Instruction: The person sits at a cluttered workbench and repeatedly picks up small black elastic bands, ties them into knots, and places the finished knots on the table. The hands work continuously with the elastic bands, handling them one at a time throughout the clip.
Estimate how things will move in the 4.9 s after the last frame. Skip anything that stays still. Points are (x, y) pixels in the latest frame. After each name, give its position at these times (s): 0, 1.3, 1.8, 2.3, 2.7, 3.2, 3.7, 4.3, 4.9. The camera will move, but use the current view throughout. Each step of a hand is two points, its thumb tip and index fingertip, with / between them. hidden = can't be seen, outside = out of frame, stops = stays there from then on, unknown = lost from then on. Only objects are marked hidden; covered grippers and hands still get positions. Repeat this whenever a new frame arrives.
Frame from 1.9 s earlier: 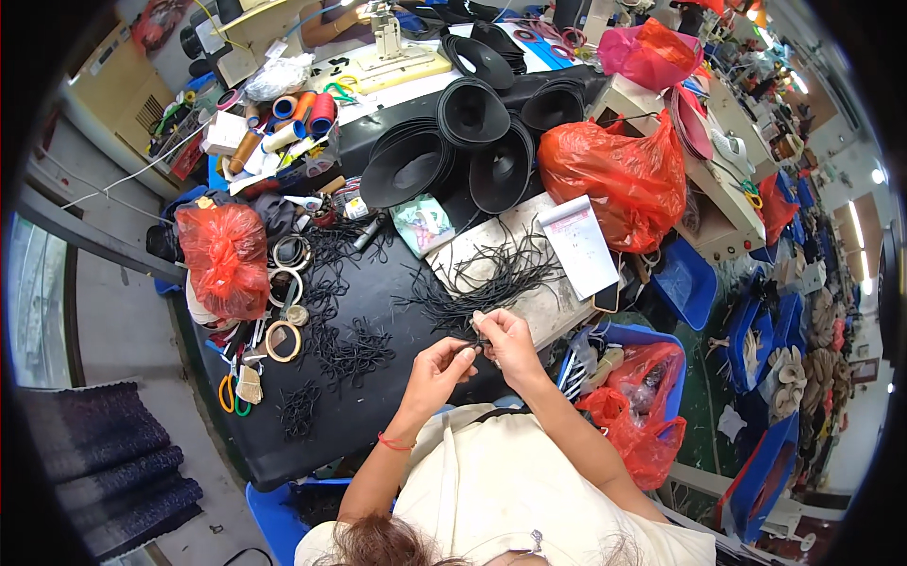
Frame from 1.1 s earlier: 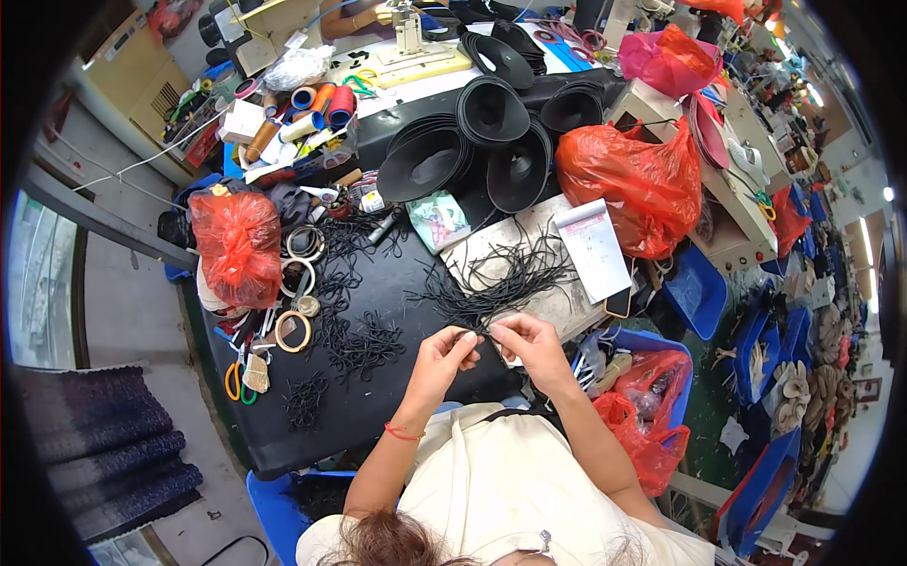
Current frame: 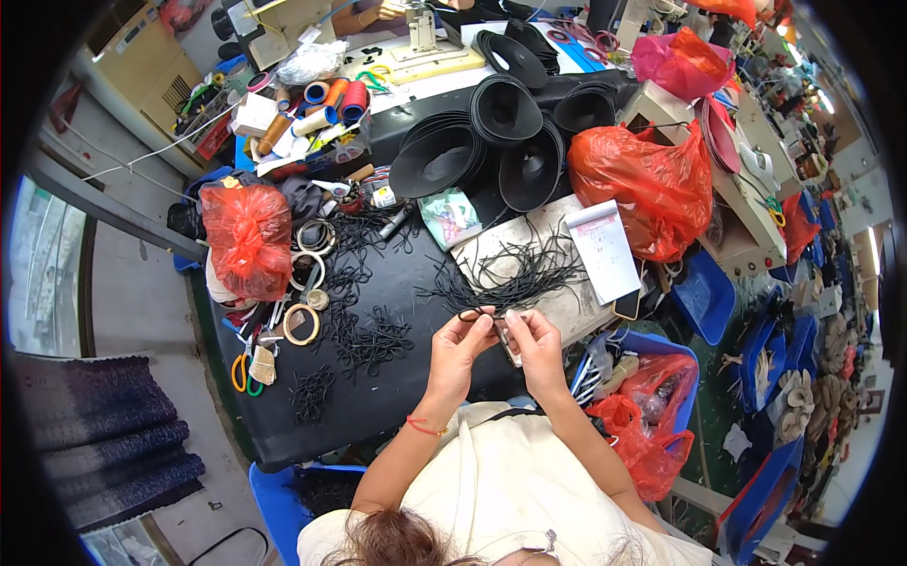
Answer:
black elastic band: (490, 314) (496, 322) (498, 328) (501, 321) (497, 332) hidden hidden hidden hidden
black elastic band: hidden hidden hidden hidden hidden hidden hidden (508, 315) (484, 328)
left hand: (488, 320)/(494, 313) (486, 324)/(491, 318) (489, 327)/(492, 322) (496, 327)/(497, 325) (482, 323)/(496, 326) (426, 336)/(426, 334) (439, 322)/(430, 306) (494, 342)/(498, 339) (479, 332)/(484, 329)
right hand: (514, 314)/(508, 318) (504, 327)/(499, 324) (506, 332)/(500, 330) (509, 317)/(509, 330) (523, 310)/(505, 328) (500, 318)/(499, 327) (505, 295)/(503, 292) (526, 304)/(528, 297) (492, 337)/(489, 328)

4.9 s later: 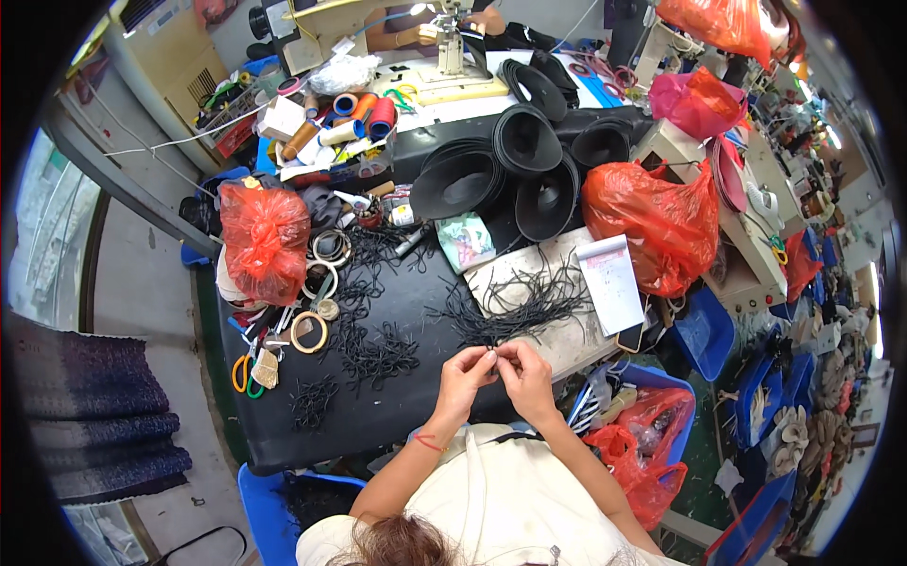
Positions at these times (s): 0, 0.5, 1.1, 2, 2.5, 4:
left hand: (489, 354)/(493, 352) (488, 352)/(493, 356) (481, 353)/(489, 344) (489, 354)/(487, 344) (490, 359)/(481, 341) (502, 366)/(506, 367)
right hand: (501, 360)/(499, 351) (503, 357)/(502, 349) (505, 358)/(503, 351) (500, 355)/(502, 359) (494, 353)/(501, 353) (524, 333)/(520, 337)

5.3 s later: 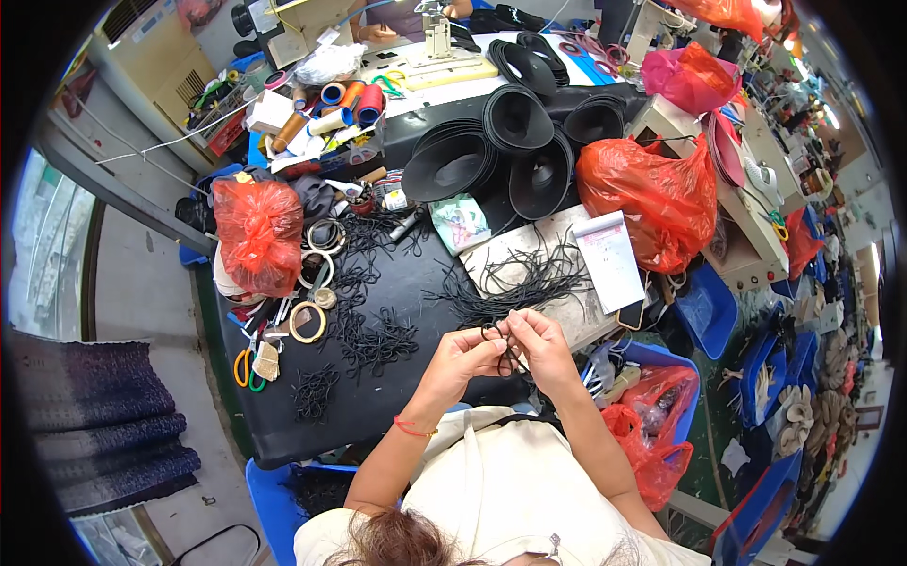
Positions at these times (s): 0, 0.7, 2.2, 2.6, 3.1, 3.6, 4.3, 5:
black elastic band: hidden hidden hidden hidden hidden hidden (509, 316) (484, 320)
left hand: (500, 340)/(508, 347) (505, 339)/(509, 332) (482, 329)/(489, 324) (396, 350)/(387, 346) (468, 327)/(465, 312) (495, 306)/(497, 296) (494, 327)/(500, 328) (469, 313)/(477, 312)
right hand: (514, 314)/(504, 329) (516, 322)/(512, 324) (517, 321)/(503, 326) (507, 324)/(508, 317) (501, 305)/(502, 300) (513, 302)/(510, 292) (531, 294)/(532, 289) (501, 327)/(498, 319)

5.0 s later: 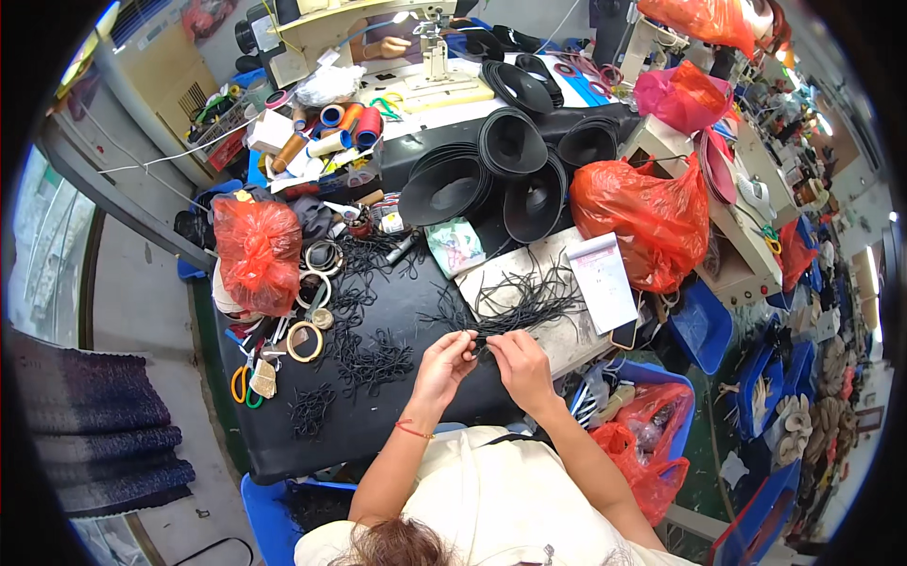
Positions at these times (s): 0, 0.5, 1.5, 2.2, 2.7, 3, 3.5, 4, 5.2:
black elastic band: (479, 344) (496, 374) (475, 360) (466, 356) (493, 365) (498, 368) (503, 365) (505, 352) (497, 338)
left hand: (464, 336)/(472, 336) (483, 374)/(486, 371) (471, 355)/(471, 346) (477, 359)/(469, 338) (490, 379)/(489, 350) (495, 373)/(497, 378) (489, 374)/(495, 377) (497, 361)/(499, 347) (490, 343)/(495, 341)
right hand: (495, 350)/(492, 342) (504, 352)/(502, 346) (486, 364)/(482, 364) (479, 355)/(486, 354) (498, 344)/(493, 351) (501, 343)/(497, 355) (511, 344)/(506, 355) (516, 334)/(508, 347) (510, 348)/(505, 349)

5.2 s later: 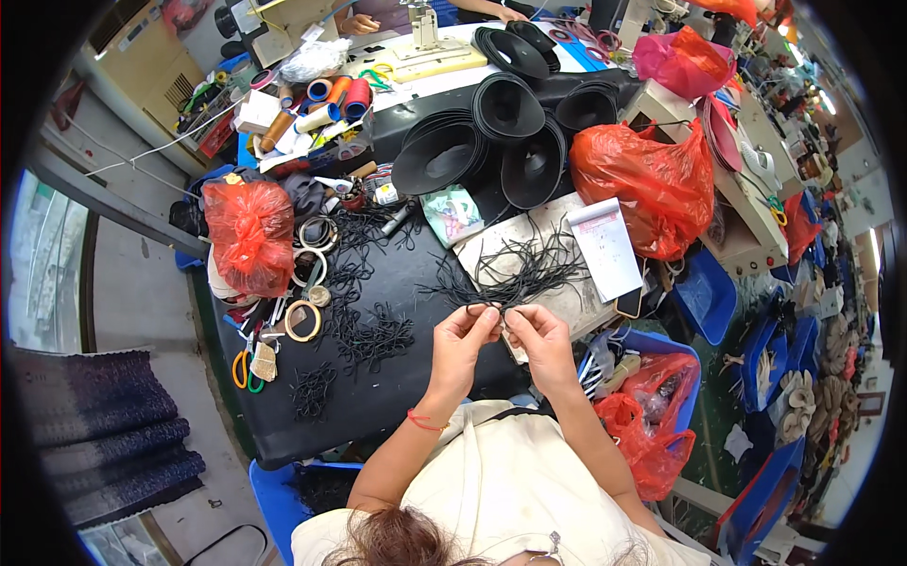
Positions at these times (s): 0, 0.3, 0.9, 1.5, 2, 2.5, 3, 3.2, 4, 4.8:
black elastic band: (497, 307) (503, 322) (495, 305) (501, 331) hidden hidden hidden hidden hidden hidden
left hand: (490, 313)/(496, 310) (498, 323)/(499, 323) (479, 304)/(491, 300) (496, 330)/(506, 336) (398, 333)/(382, 326) (481, 287)/(481, 275) (467, 298)/(475, 297) (461, 296)/(470, 295) (463, 303)/(470, 299) (470, 307)/(478, 307)
right hand: (511, 318)/(506, 319) (511, 322)/(506, 321) (504, 320)/(501, 310) (507, 299)/(495, 316) (497, 295)/(497, 294) (500, 284)/(499, 278) (490, 286)/(486, 280) (483, 301)/(474, 291) (489, 315)/(479, 300) (488, 311)/(486, 304)

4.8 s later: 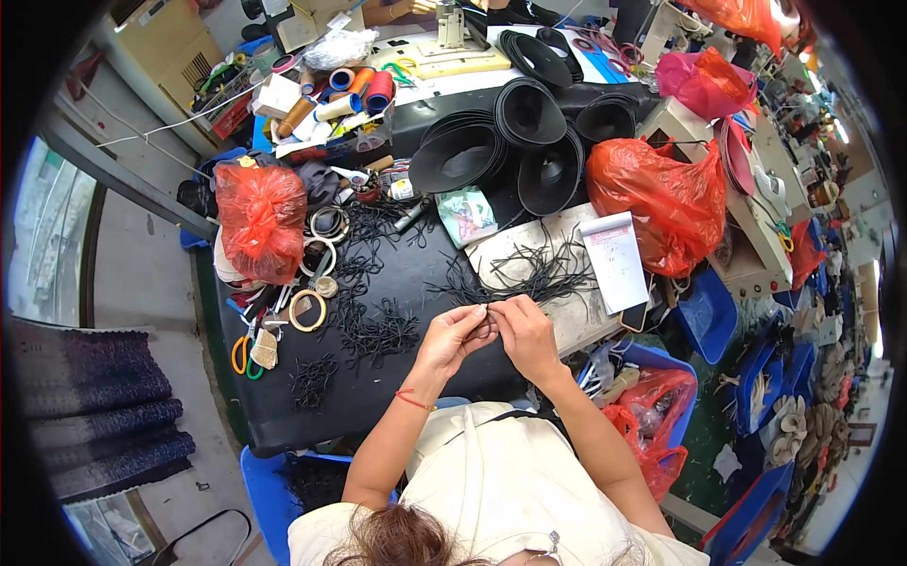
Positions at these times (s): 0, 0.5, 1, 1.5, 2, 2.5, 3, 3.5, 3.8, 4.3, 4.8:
black elastic band: (488, 311) (499, 306) (489, 323) (493, 319) (489, 310) (484, 311) (497, 320) (510, 329) (514, 333) (513, 333) (510, 324)
left hand: (480, 310)/(488, 310) (490, 326)/(490, 294) (483, 315)/(488, 306) (485, 311)/(484, 303) (484, 309)/(485, 299) (477, 301)/(478, 292) (480, 310)/(479, 301) (504, 340)/(499, 316) (510, 341)/(510, 341) (514, 339)/(520, 339) (504, 334)/(512, 337)
right hand: (499, 314)/(497, 308) (513, 305)/(510, 300) (501, 332)/(490, 323) (499, 315)/(501, 319) (496, 311)/(502, 315) (491, 319)/(490, 313) (489, 309)/(494, 311) (514, 306)/(514, 310) (521, 302)/(521, 313) (530, 304)/(519, 319) (520, 309)/(514, 321)

